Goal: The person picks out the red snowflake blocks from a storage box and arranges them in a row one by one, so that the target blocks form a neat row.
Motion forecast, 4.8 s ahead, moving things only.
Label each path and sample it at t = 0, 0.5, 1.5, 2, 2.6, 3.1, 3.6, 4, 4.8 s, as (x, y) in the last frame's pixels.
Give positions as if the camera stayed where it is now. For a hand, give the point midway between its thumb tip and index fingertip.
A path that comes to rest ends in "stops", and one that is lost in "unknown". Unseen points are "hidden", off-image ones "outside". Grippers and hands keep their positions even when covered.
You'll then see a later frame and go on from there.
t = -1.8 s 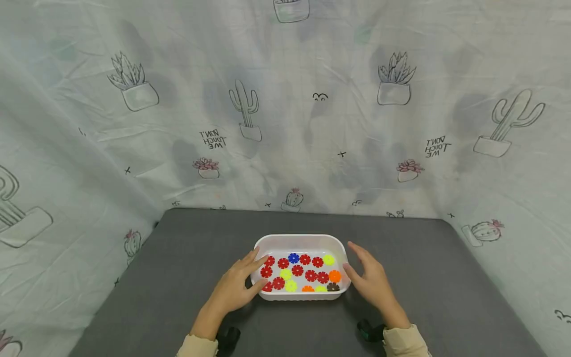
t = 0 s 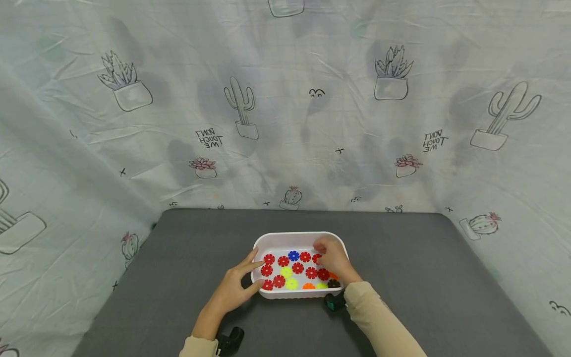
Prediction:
red snowflake block: (317, 259) (317, 259) (318, 252) (318, 251) (334, 245) (364, 244) (369, 250) (367, 253) (367, 254)
right hand: (313, 257) (313, 259) (311, 258) (311, 254) (330, 247) (362, 244) (366, 250) (366, 252) (348, 238)

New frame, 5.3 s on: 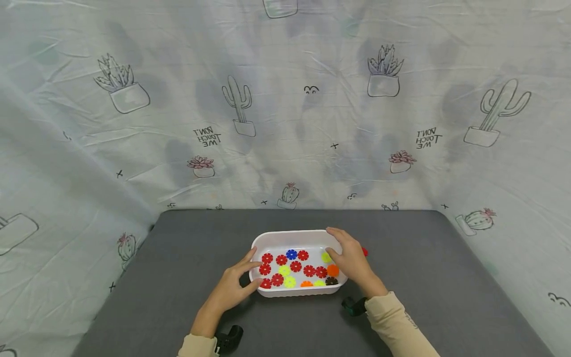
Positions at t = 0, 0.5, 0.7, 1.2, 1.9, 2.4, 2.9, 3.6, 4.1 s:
red snowflake block: (309, 271) (309, 271) (309, 271) (309, 271) (308, 269) (307, 267) (306, 265) (305, 255) (323, 249)
right hand: (324, 242) (307, 248) (302, 252) (302, 266) (303, 272) (304, 273) (302, 272) (302, 258) (321, 250)

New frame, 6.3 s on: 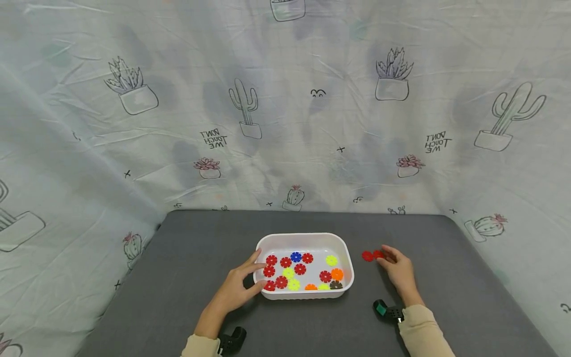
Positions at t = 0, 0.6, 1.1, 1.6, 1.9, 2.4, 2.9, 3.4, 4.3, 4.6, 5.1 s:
red snowflake block: (326, 277) (326, 277) (326, 277) (326, 277) (326, 277) (324, 276) (324, 275) (320, 273) (315, 262) (319, 255) (356, 247)
right hand: (380, 253) (355, 249) (327, 252) (316, 261) (316, 268) (320, 276) (321, 275) (317, 279) (309, 266) (315, 258) (355, 247)

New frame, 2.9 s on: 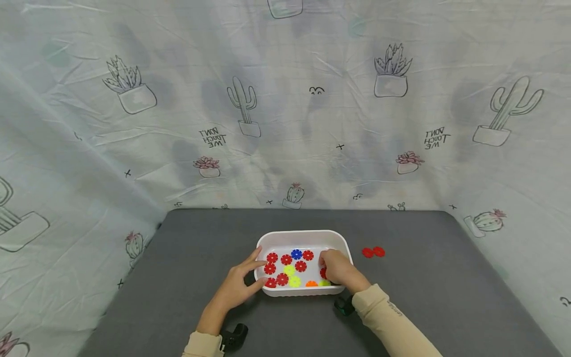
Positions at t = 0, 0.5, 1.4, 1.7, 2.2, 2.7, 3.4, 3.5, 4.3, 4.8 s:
red snowflake block: (324, 273) (320, 271) (315, 260) (319, 253) (356, 245) (382, 248) (391, 253) stops
right hand: (321, 273) (317, 277) (309, 264) (315, 256) (355, 244) (382, 249) (392, 253) (392, 253) (387, 249) (359, 240)

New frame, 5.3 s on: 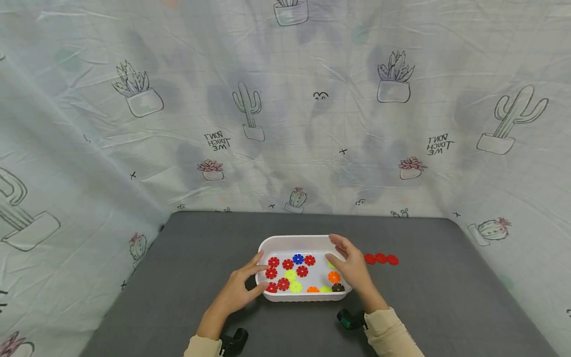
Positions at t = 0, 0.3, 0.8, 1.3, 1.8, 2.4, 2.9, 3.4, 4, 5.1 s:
red snowflake block: (310, 261) (310, 261) (310, 261) (310, 261) (309, 259) (309, 258) (310, 258) (310, 255) (310, 250) (392, 254)
right hand: (325, 247) (312, 244) (306, 246) (306, 257) (304, 260) (304, 262) (304, 263) (303, 261) (308, 252) (392, 256)

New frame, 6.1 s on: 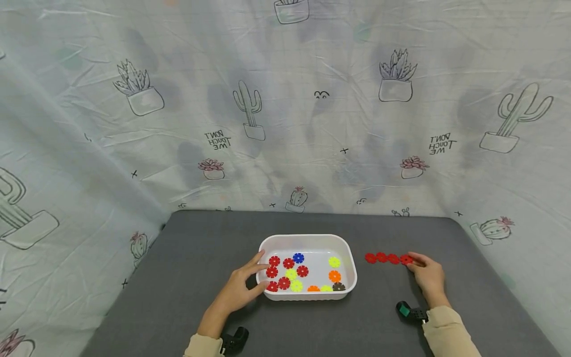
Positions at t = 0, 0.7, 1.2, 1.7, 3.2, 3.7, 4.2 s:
right hand: (410, 262) (397, 250) (355, 247) (316, 251) (298, 273) (298, 276) (299, 268)

